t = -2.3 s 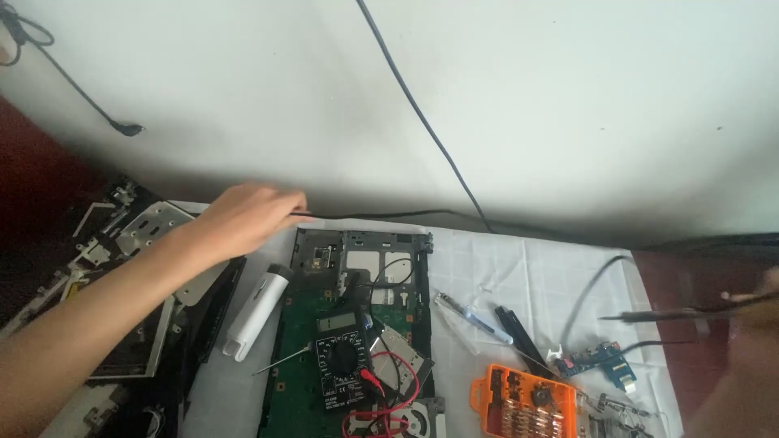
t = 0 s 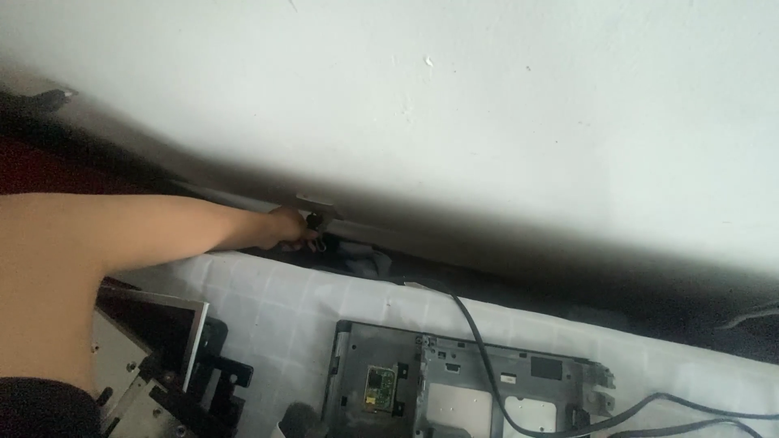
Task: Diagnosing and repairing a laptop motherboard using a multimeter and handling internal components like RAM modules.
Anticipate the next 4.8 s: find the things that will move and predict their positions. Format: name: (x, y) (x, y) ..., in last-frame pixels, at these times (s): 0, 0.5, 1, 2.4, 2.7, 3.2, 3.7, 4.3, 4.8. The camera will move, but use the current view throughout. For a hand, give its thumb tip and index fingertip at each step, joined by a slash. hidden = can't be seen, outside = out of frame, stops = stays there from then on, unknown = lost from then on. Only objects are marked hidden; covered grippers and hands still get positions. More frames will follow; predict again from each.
left hand: (318, 235)/(306, 243) (321, 234)/(312, 242) (311, 215)/(302, 214) unknown

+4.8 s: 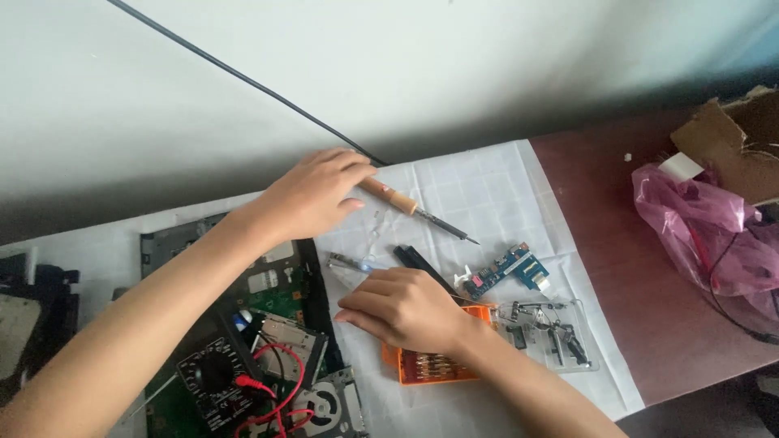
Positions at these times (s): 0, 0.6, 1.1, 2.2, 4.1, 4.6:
wooden-handled soldering iron: (410, 206) (411, 212) (411, 212) (478, 188) (519, 171) (486, 183)
black soldering iron power cord: hidden hidden hidden hidden (154, 304) (140, 330)
left hand: (358, 200)/(373, 174) (276, 270)/(288, 233) (242, 330)/(252, 301) (427, 193)/(434, 183) outside outside
right hand: (343, 309)/(345, 304) (339, 329)/(345, 321) (337, 356)/(336, 339) (432, 203)/(396, 198) (495, 180)/(485, 185) (468, 180)/(458, 209)

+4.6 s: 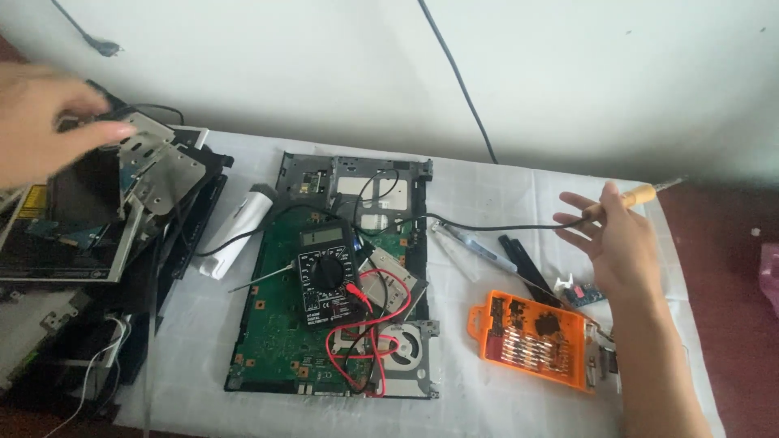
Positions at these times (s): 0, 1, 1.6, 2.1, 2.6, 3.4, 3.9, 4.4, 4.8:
wooden-handled soldering iron: (643, 193) (585, 204) (570, 216) (579, 226) (579, 233) stops
black soldering iron power cord: (274, 213) (323, 199) (323, 200) (309, 176) (329, 186) (341, 92) (367, 40) (352, 170) (365, 148)
left hand: (132, 138)/(104, 121) (308, 212)/(305, 188) (293, 200)/(300, 192) (282, 179)/(288, 169) (286, 180)/(296, 164) (237, 142)/(245, 137) outside/(206, 0) (219, 134)/(214, 131) (242, 135)/(240, 138)
right hand: (614, 188)/(592, 214) (543, 207)/(557, 217) (538, 223)/(547, 226) (535, 223)/(537, 216) (442, 228)/(436, 188) (479, 69)/(430, 85) (593, 83)/(542, 86) (503, 125)/(491, 125) (490, 154)/(492, 154)

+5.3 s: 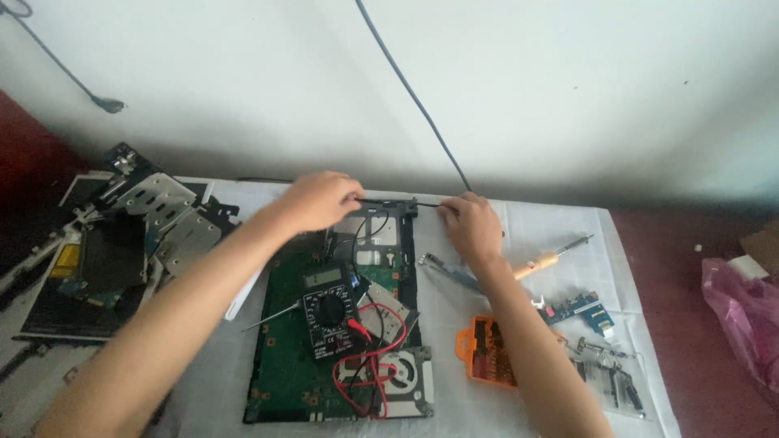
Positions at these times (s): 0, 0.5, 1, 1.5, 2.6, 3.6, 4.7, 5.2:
wooden-handled soldering iron: (549, 259) (549, 259) (549, 259) (549, 259) (549, 259) (566, 232) stops
black soldering iron power cord: (396, 202) (415, 196) (410, 200) (404, 203) (410, 227) (431, 228) stops
left hand: (349, 202)/(351, 198) (381, 207)/(381, 191) (390, 218)/(381, 193) (395, 225)/(387, 193) (395, 215)/(389, 211) (351, 266)/(355, 246) (319, 300)/(324, 275) (270, 315)/(272, 293)
right hand: (444, 210)/(444, 206) (453, 207)/(454, 208) (442, 212)/(437, 205) (427, 212)/(418, 208) (448, 222)/(438, 216) (554, 252)/(531, 227) (551, 268)/(541, 249) (521, 251)/(537, 231)

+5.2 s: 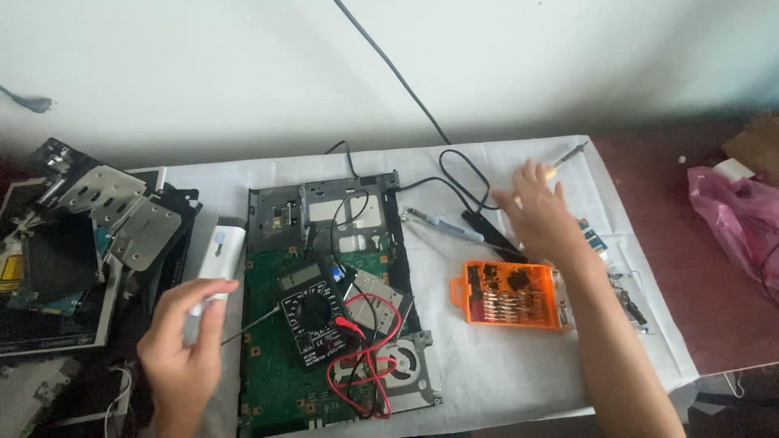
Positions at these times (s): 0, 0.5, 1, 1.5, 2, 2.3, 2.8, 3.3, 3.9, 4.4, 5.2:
black digital multimeter: (313, 313) (313, 313) (313, 313) (313, 313) (313, 313) (313, 313) (294, 295) (229, 280) (157, 290) (237, 320) (304, 357)
red test lead: (368, 349) (368, 349) (368, 349) (368, 349) (368, 349) (368, 349) (365, 331) (341, 309) (418, 214) (441, 274) (462, 275)
left hand: (231, 306)/(228, 282) (229, 290)/(224, 274) (228, 283)/(231, 277) (237, 279)/(235, 271) (247, 271)/(247, 265) (312, 332)/(288, 258) (310, 359)/(266, 246) (268, 332)/(185, 243) (217, 329)/(84, 272) (274, 367)/(182, 287) (335, 410)/(291, 318)
right hand: (497, 194)/(511, 171) (488, 202)/(501, 177) (472, 200)/(497, 172) (448, 231)/(466, 177) (417, 280)/(403, 246) (409, 299)/(393, 256) (398, 338)/(371, 312) (397, 320)/(384, 305) (501, 207)/(492, 208) (483, 216)/(466, 222) (488, 206)/(481, 199)

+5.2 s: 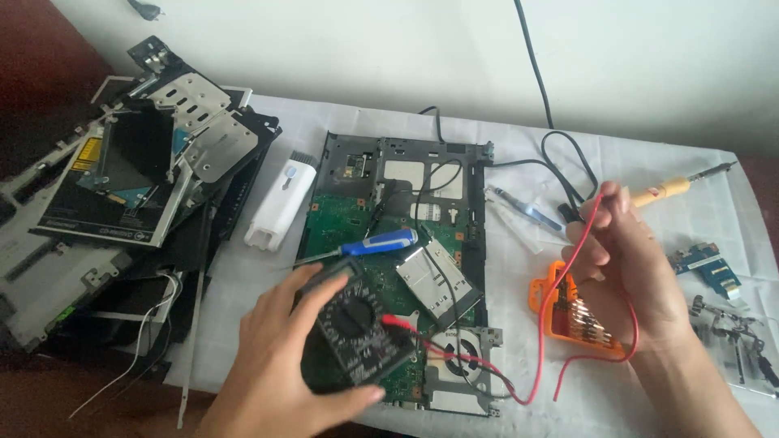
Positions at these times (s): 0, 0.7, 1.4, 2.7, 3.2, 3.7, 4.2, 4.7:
black digital multimeter: (353, 321) (331, 248) (331, 248) (331, 248) (348, 237) (356, 250) (358, 254) (396, 233)
red test lead: (560, 277) (515, 225) (438, 243) (427, 228) (440, 217) (464, 224) (472, 181) (569, 204)
black test probe with lead: (428, 189) (402, 169) (289, 159) (254, 241) (320, 214) (331, 220) (326, 252) (392, 258)
left hand: (371, 393)/(345, 276) (388, 248)/(381, 178) (306, 201)/(303, 176) (315, 270)/(309, 236) (358, 280)/(333, 203) (382, 281)/(329, 244) (364, 298)/(340, 237) (381, 408)/(408, 269)
right hand: (620, 198)/(610, 188) (586, 201)/(564, 193) (540, 339)/(538, 322) (456, 257)/(415, 257) (490, 234)/(469, 261) (496, 238)/(416, 291) (573, 250)/(484, 240) outside

